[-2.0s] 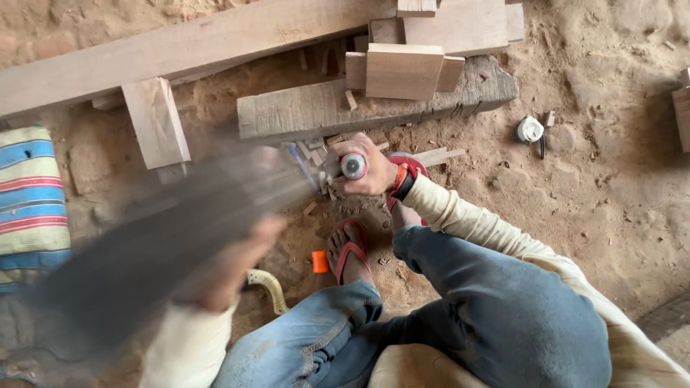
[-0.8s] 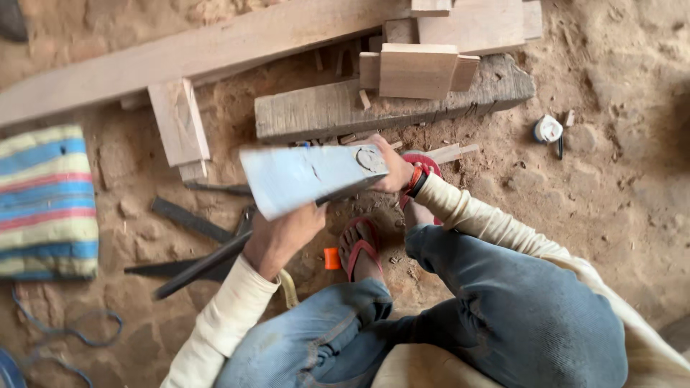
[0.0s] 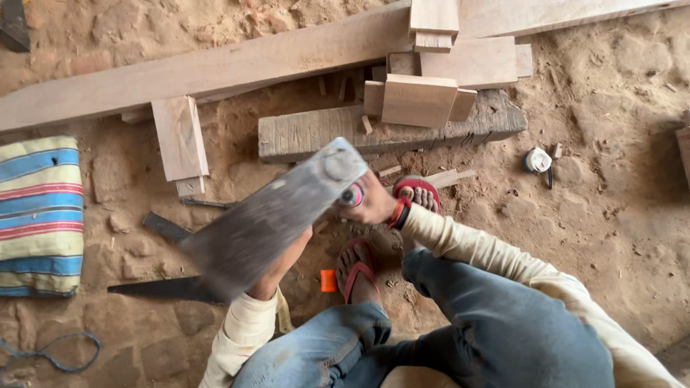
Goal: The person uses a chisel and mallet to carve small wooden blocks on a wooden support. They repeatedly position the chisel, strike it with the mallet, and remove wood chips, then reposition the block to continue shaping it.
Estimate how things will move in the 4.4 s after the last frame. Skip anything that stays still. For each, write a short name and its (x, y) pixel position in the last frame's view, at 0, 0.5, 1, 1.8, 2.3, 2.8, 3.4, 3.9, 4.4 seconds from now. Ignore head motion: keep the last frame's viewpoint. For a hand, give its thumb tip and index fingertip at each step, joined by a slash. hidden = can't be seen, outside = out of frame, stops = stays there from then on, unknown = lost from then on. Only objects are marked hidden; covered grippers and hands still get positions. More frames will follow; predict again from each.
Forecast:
heavy steel adze hammer with wooden handle: (275, 219) (222, 249) (233, 241) (246, 234) (237, 238) (234, 238) (242, 246) (240, 249) (239, 255)
chisel with blue and red handle: (350, 196) (381, 148) (423, 168) (424, 150) (426, 165) (424, 152) (364, 135) (355, 144) (375, 172)
long wooden block with tenons: (429, 182) (429, 182) (423, 186) (385, 171) (401, 190) (420, 187) stops
left hand: (307, 213)/(305, 188) (289, 198)/(275, 213) (299, 187)/(289, 213) (310, 189)/(307, 193) (300, 187)/(298, 205) (297, 183)/(293, 203) (313, 191)/(301, 211) (312, 192)/(298, 210) (290, 195)/(297, 192)
right hand: (342, 216)/(338, 172) (365, 135)/(371, 137) (389, 204)/(374, 179) (391, 192)/(376, 153) (393, 191)/(400, 189) (383, 181)/(388, 169) (337, 137)/(351, 131) (331, 155)/(340, 153) (352, 187)/(364, 180)

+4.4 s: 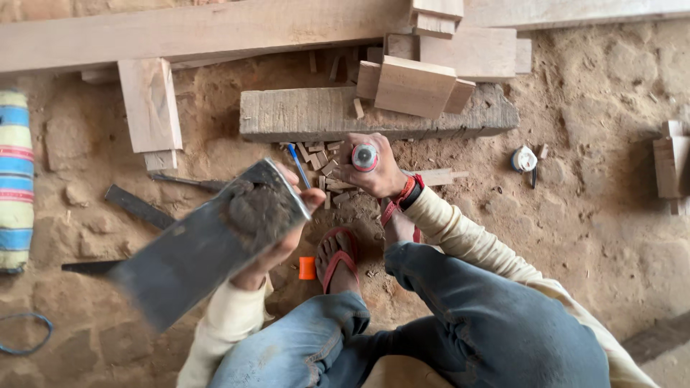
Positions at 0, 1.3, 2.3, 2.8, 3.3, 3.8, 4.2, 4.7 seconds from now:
heavy steel adze hammer with wooden handle: (213, 240) (90, 165) (245, 171) (265, 189) (173, 232) (189, 213) (197, 214) (168, 228)
chisel with blue and red handle: (364, 160) (358, 169) (366, 164) (334, 196) (307, 140) (340, 141) (383, 163) (373, 170)
long wooden block with tenons: (418, 179) (418, 179) (418, 179) (418, 179) (418, 179) (418, 179) (418, 179) (436, 176)
left hand: (274, 179)/(281, 176) (289, 136)/(281, 141) (320, 188)/(315, 172) (310, 191)/(306, 178) (260, 179)/(249, 198) (267, 168)/(262, 181) (281, 172)/(278, 185) (262, 183)/(246, 192)
right hand: (339, 173)/(352, 167) (337, 185)/(345, 174) (347, 183)/(346, 166) (336, 218)/(313, 185) (295, 164)/(295, 145) (313, 162)/(297, 138) (336, 178)/(344, 149) (409, 173)/(404, 153)

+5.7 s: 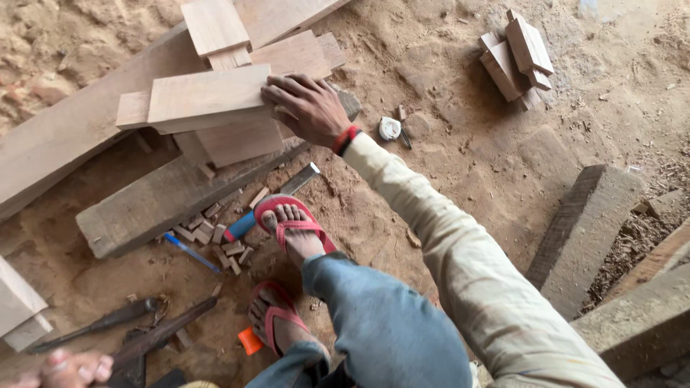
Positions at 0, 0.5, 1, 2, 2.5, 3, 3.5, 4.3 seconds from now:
heavy steel adze hammer with wooden handle: (151, 339) (128, 364) (123, 364) (103, 380) outside outside outside outside
short wooden block with tenons: (505, 71) (505, 71) (501, 68) (481, 62) (425, 148) (404, 200) (317, 193) (242, 242)
short wooden block with tenons: (529, 47) (529, 47) (522, 49) (522, 56) (456, 157) (413, 167) stops
left hand: (52, 342)/(40, 352) outside outside outside outside (49, 372)/outside (71, 354)/(54, 376) (64, 353)/(40, 384)
right hand: (268, 114)/(256, 83) (494, 79)/(510, 48) (530, 65)/(534, 50) (507, 70)/(500, 73) (425, 183)/(420, 166) (430, 195)/(429, 161) (356, 177)/(349, 156) (319, 193)/(288, 176)

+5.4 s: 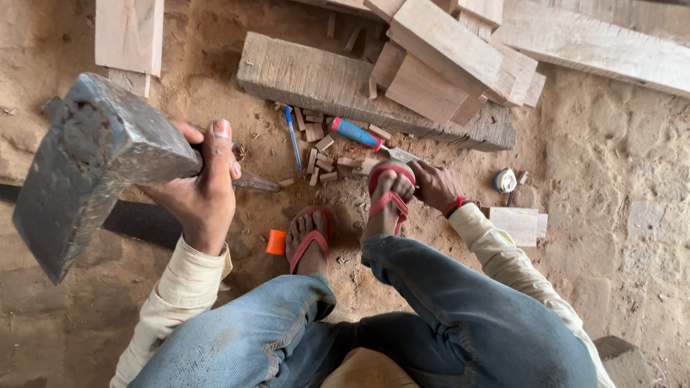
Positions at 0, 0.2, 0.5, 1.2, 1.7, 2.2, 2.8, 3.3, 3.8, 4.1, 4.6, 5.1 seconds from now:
heavy steel adze hammer with wooden handle: (95, 167) (97, 157) (136, 153) (204, 158) (192, 152) (185, 152) (180, 154) (171, 156) (159, 159) (196, 167) (337, 124) (356, 113)
chisel with blue and red handle: (372, 140) (372, 140) (372, 140) (353, 130) (419, 74) (402, 92) (402, 94) (404, 93) (404, 104) (410, 133) (388, 155) (402, 160)
left hand: (221, 129)/(189, 136) (224, 120)/(197, 127) (260, 121)/(247, 139) (311, 153)/(305, 146) (301, 141)/(296, 141) (299, 138)/(285, 149) (294, 139)/(277, 151) (288, 139)/(272, 151) (281, 144)/(264, 155) (313, 170)/(302, 152) (360, 157)/(349, 158) (344, 148)/(339, 138)
right hand: (413, 185)/(410, 159) (411, 188)/(410, 162) (404, 137)/(396, 119) (335, 145)/(332, 109) (400, 79)/(406, 54) (371, 80)/(380, 85) (370, 86)/(386, 64) (361, 84)/(378, 85) (354, 104)/(374, 103) (355, 132)/(373, 128) (350, 146)/(363, 129) (349, 145)/(368, 131)

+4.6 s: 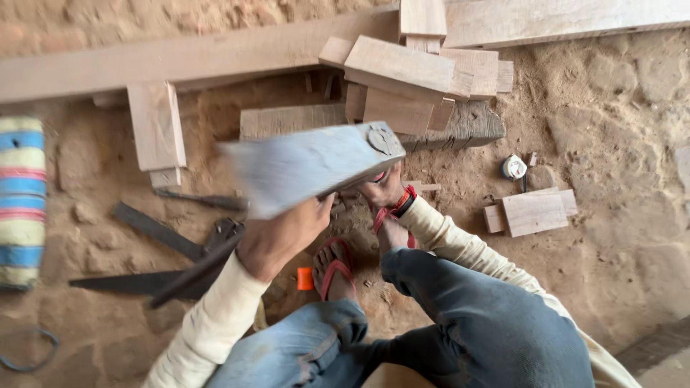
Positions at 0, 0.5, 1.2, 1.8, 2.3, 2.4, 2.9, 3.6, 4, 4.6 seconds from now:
heavy steel adze hammer with wooden handle: (310, 167) (328, 152) (317, 162) (223, 209) (224, 183) (223, 178) (227, 177) (237, 174) (227, 177) (220, 181)
chisel with blue and red handle: (376, 177) (373, 179) (375, 178) (358, 120) (396, 151) (396, 154) (405, 162) (403, 157) (396, 166) (396, 156)
short wooden block with tenons: (415, 189) (415, 189) (415, 189) (415, 189) (364, 195) (370, 194) (365, 187) (377, 186) (371, 196) (366, 197)
left hand: (336, 188)/(329, 191) (326, 184)/(321, 176) (333, 192)/(325, 175) (296, 189)/(296, 177) (290, 168)/(290, 157) (290, 167)/(290, 156) (294, 169)/(293, 154) (301, 175)/(302, 164) (293, 173)/(294, 160) (291, 171)/(290, 162)
right hand: (351, 177)/(356, 159) (342, 178)/(353, 161) (353, 186)/(343, 162) (343, 133)/(343, 112) (366, 189)/(351, 177) (363, 192)/(343, 174) (373, 202)/(353, 172) (363, 192)/(371, 175) (358, 195)/(362, 182) (352, 197)/(358, 177)

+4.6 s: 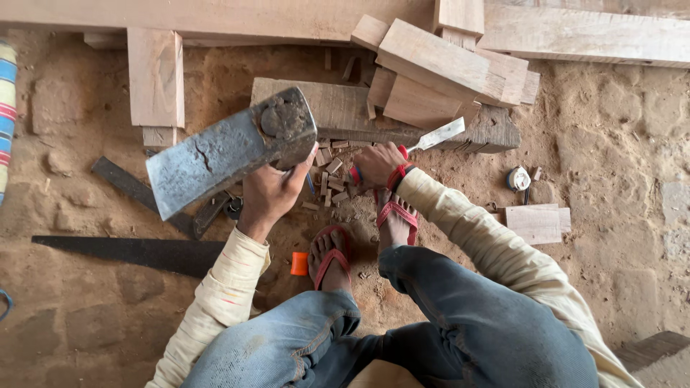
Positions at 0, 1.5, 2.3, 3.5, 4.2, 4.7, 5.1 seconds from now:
heavy steel adze hammer with wooden handle: (232, 151) (208, 180) (263, 103) (329, 154) (238, 165) (211, 208) (195, 249)
chisel with blue and red handle: (404, 151) (371, 134) (378, 149) hidden (404, 124) (294, 123) (282, 145)
short wooden block with tenons: (372, 189) (371, 174) stops
left hand: (310, 151)/(309, 141) (297, 168)/(290, 184) (364, 144)/(353, 117) (344, 168)/(340, 150) (313, 163)/(312, 146) (298, 173)/(293, 176) (277, 186)/(266, 203)
right hand: (354, 186)/(362, 166) (342, 138)/(357, 139) (355, 163)/(362, 153) (359, 173)/(358, 131) (405, 95)/(404, 100) (274, 144)/(281, 117) (243, 155)/(250, 129)

